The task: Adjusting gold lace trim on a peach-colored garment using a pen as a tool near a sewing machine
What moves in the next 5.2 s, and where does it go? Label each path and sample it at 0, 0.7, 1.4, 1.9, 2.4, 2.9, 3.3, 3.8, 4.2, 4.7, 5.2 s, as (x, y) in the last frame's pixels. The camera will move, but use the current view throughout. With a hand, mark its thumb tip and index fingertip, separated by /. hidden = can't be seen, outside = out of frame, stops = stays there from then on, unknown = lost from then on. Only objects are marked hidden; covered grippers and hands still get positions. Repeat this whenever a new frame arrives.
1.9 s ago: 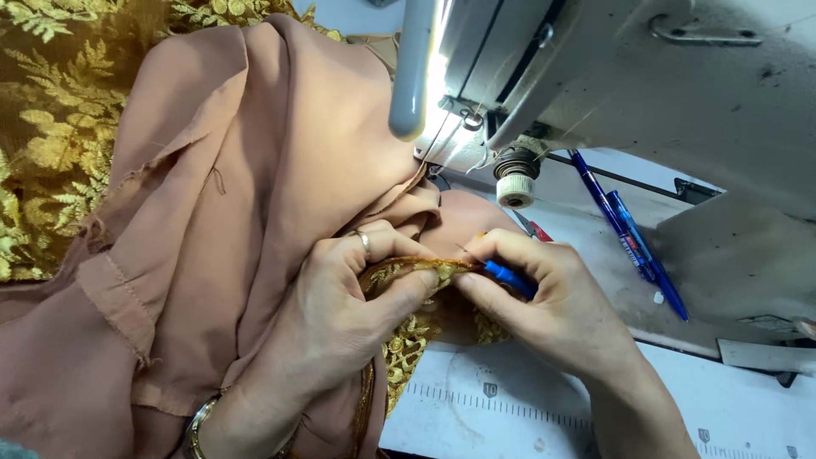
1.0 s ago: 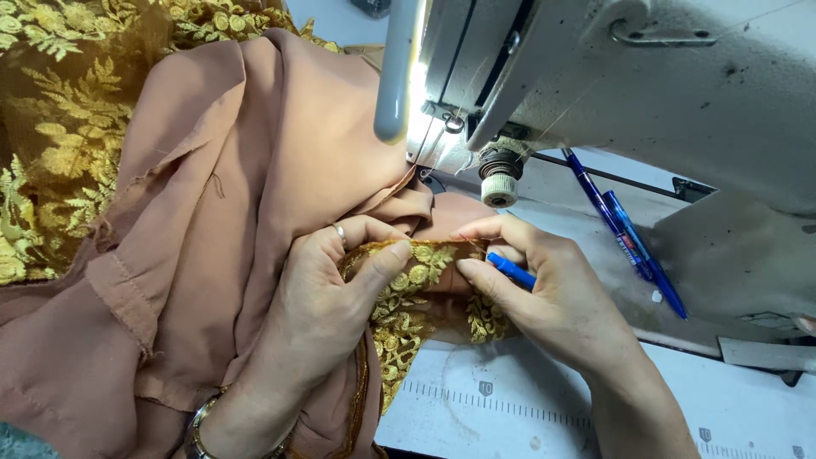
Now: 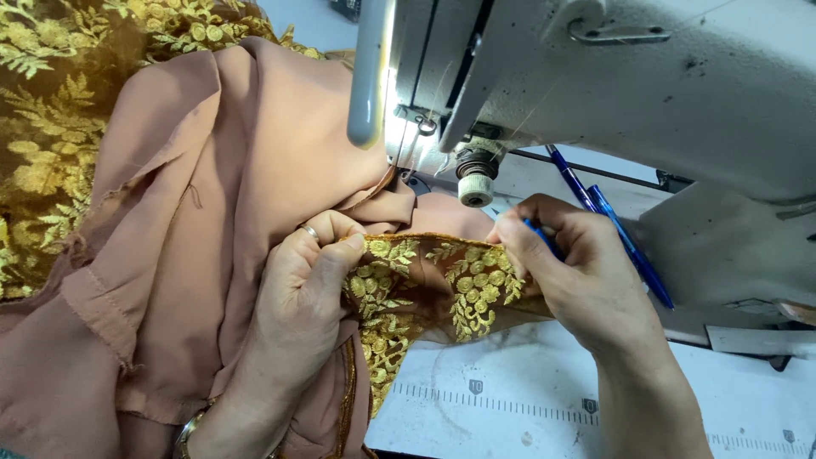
peach garment with gold lace: (233, 232) (222, 184) (230, 231) stops
blue-handled seam ripper: (537, 235) (543, 252) (560, 241) (535, 266) (510, 292) stops
left hand: (358, 237)/(358, 261) (374, 255)/(385, 184) (433, 250)/(423, 274) (425, 248)/(419, 262) (425, 248)/(429, 256) (426, 247)/(429, 258) (425, 248)/(427, 261) (424, 249)/(431, 255) (422, 250)/(431, 253) (422, 250)/(432, 251) (425, 254)/(436, 257)
right hand: (503, 218)/(496, 249) (489, 258)/(486, 269) (502, 230)/(499, 241) (514, 235)/(453, 243) (454, 263)/(436, 237) (449, 262)/(430, 238) (447, 265)/(429, 240) (451, 266)/(429, 240) (454, 260)/(435, 237) stops

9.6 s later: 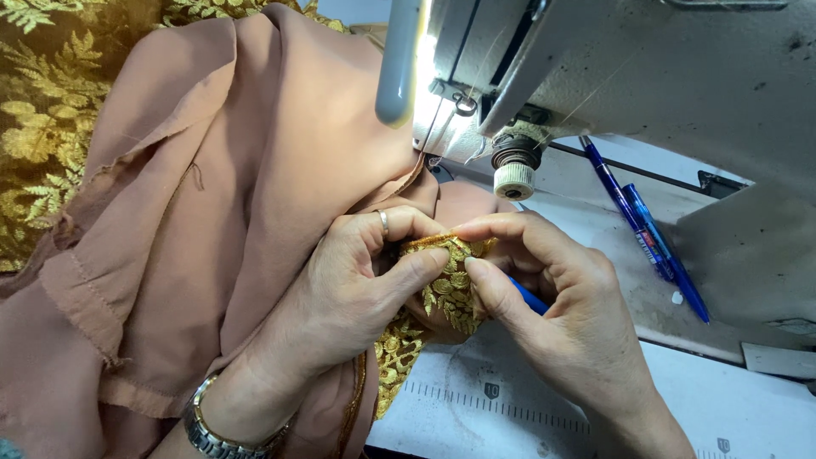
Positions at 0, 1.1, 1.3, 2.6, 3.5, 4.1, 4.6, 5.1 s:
peach garment with gold lace: (238, 212) (238, 218) (243, 220) (249, 225) (248, 225) (245, 224) (253, 245) (247, 234)
blue-handled seam ripper: (528, 296) (538, 309) (536, 310) (527, 315) (538, 314) (630, 276) (634, 318) (620, 304)
left hand: (444, 251)/(459, 251) (440, 259)/(452, 268) (446, 256)/(453, 264) (451, 262)/(462, 256) (398, 263)/(405, 275) (436, 291)/(457, 274) (488, 302)/(490, 298) (443, 263)/(454, 243)
right hand: (473, 266)/(457, 240) (472, 268)/(461, 248) (483, 258)/(465, 242) (471, 285)/(467, 273) (485, 314)/(470, 295) (572, 267)/(556, 286) (557, 301)/(541, 349) (543, 278)/(520, 309)

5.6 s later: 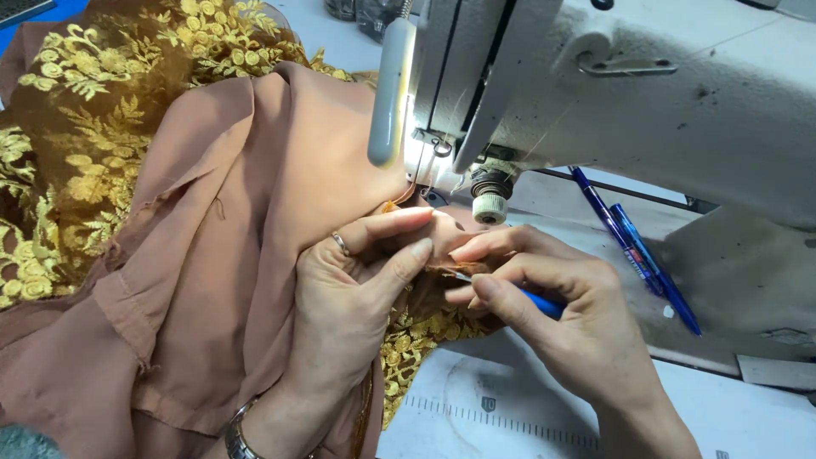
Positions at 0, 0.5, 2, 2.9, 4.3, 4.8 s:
blue-handled seam ripper: (535, 302) (519, 293) (512, 298) stops
left hand: (429, 242)/(430, 212) (437, 267)/(427, 206) (438, 268)/(416, 190) (439, 269)/(416, 191) (441, 272)/(422, 194) (445, 275)/(428, 198)
right hand: (475, 282)/(454, 297) (466, 267)/(460, 297) (459, 266)/(464, 312) (460, 266)/(467, 314) (456, 268)/(472, 314) (458, 268)/(476, 317)

